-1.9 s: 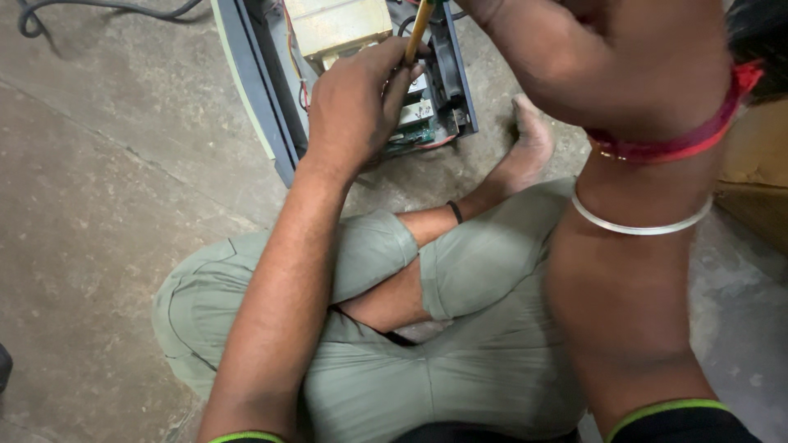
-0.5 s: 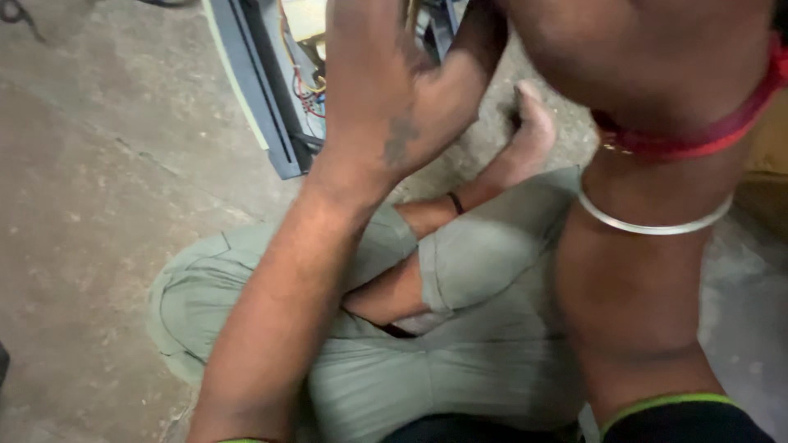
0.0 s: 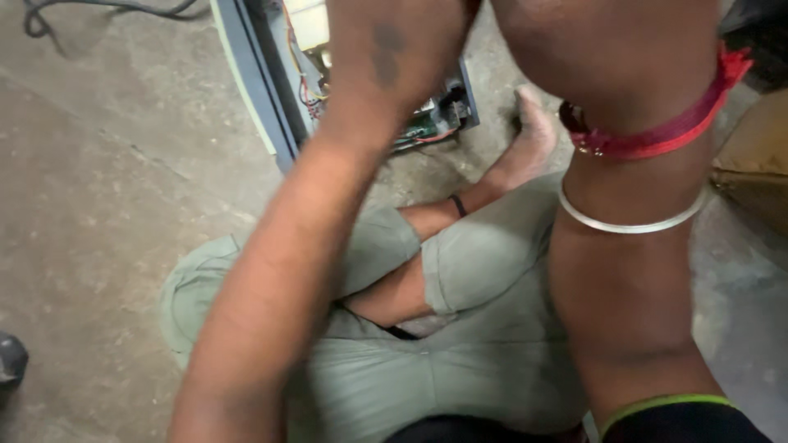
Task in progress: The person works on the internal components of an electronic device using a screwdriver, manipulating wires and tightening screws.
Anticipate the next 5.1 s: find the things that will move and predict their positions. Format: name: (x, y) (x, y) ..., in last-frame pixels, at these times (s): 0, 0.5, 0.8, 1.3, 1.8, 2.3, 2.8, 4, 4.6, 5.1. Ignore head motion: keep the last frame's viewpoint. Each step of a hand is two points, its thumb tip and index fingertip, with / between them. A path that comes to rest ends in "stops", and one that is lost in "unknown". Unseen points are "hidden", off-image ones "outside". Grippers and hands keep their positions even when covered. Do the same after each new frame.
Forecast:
green-handled screwdriver with yellow shaft: (406, 17) (415, 16) (420, 16) (426, 19) (430, 21) (425, 23) (437, 18) outside (576, 62) (551, 74)
open power inverter with transformer: (314, 55) (314, 55) (314, 55) (314, 55) (314, 55) (314, 55) (314, 55) (315, 78) (320, 58) (326, 59)

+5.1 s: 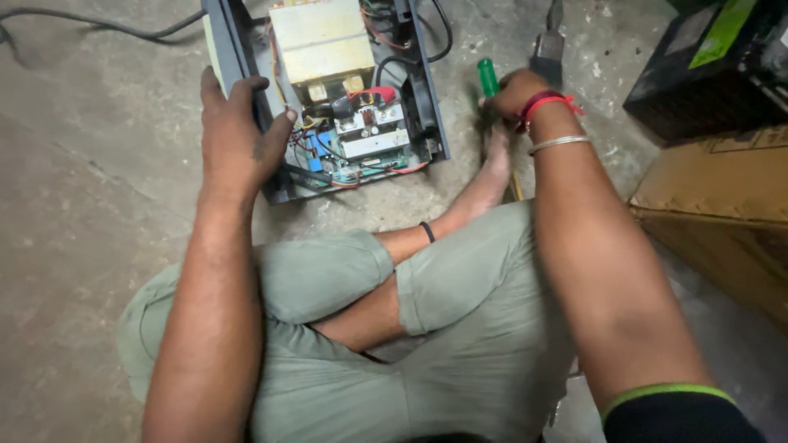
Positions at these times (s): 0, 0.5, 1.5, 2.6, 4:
left hand: (289, 116)/(260, 82) (290, 115)/(260, 80) (366, 220)/(350, 212) (366, 230)/(349, 221) (255, 109)/(171, 70)
right hand: (478, 104)/(499, 105) (468, 107)/(482, 104) (535, 7)/(530, 0) (441, 90)/(433, 61) (429, 75)/(433, 60)

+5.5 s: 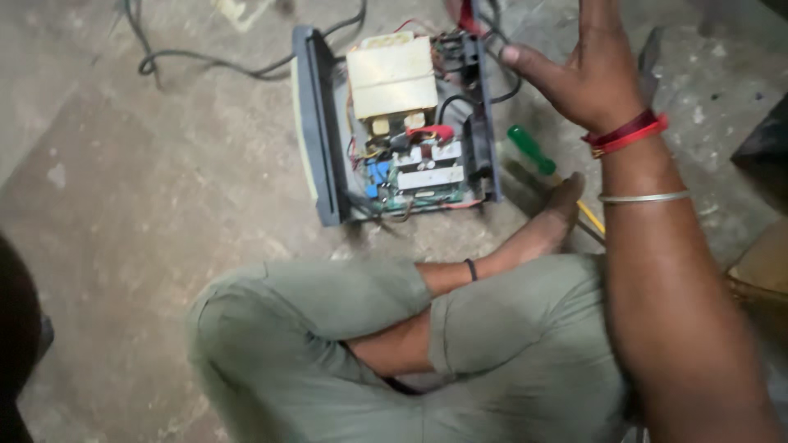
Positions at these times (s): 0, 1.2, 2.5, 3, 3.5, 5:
open power inverter with transformer: (396, 121) (396, 121) (382, 108) (395, 103) (368, 115) (333, 132)
thick red cable: (467, 15) (545, 6) outside outside outside (491, 21)
left hand: (554, 218)/(557, 198) (390, 132)/(386, 129) (251, 38)/(226, 35) (292, 37)/(256, 18) (307, 33)/(275, 7) (283, 76)/(243, 24)
right hand: (528, 45)/outside (557, 93)/(554, 97) (554, 129)/(553, 124) (519, 132)/(504, 130) (500, 128)/(484, 125) (484, 140)/(494, 143)

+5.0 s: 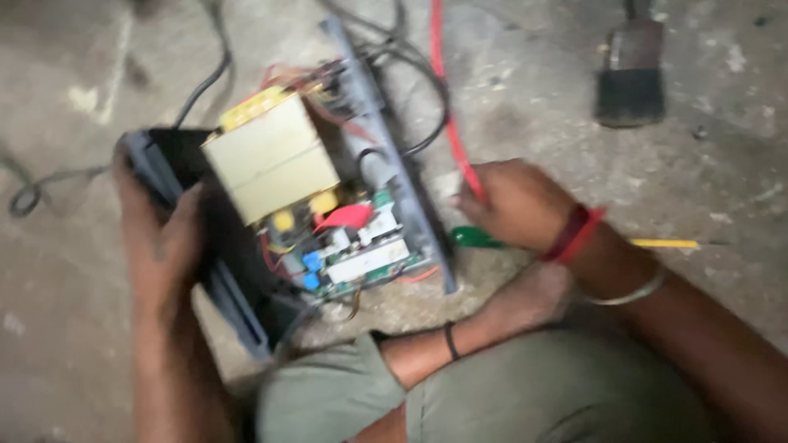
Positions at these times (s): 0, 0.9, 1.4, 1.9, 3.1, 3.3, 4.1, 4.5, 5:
open power inverter with transformer: (289, 197) (276, 216) (307, 194) stops
thick red cable: (438, 43) outside outside outside (570, 67) (548, 48) (534, 38) (532, 11) (500, 17)
left hand: (199, 188)/(127, 144) (160, 176)/(143, 159) (402, 266)/(409, 252) (423, 254)/(419, 239) (362, 262)/(360, 244) (360, 268)/(366, 253) (385, 248)/(407, 244) (385, 248)/(407, 251) (392, 243)/(416, 246)
right hand: (461, 203)/(474, 197) (475, 188)/(481, 182) (490, 195)/(487, 188) (470, 181)/(483, 187) (416, 255)/(418, 246) (420, 256)/(428, 251) (393, 262)/(404, 249) (701, 127)/(700, 106) (604, 150)/(591, 139)

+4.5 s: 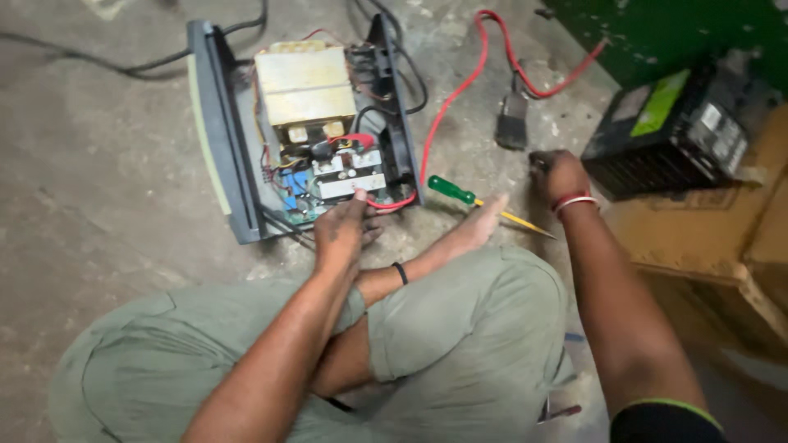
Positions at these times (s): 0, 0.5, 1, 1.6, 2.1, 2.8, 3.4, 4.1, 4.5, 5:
thick red cable: (484, 52) (472, 47) (457, 54) (458, 58) (456, 63) (449, 66) (446, 65) (445, 66) (446, 69) (453, 67)
right hand: (539, 163)/(537, 153) (509, 133)/(502, 129) (361, 185)/(356, 176) (357, 185)/(357, 175) (354, 192)/(356, 182) (346, 189)/(361, 183) (346, 193)/(350, 183) (347, 189)/(362, 183) stops

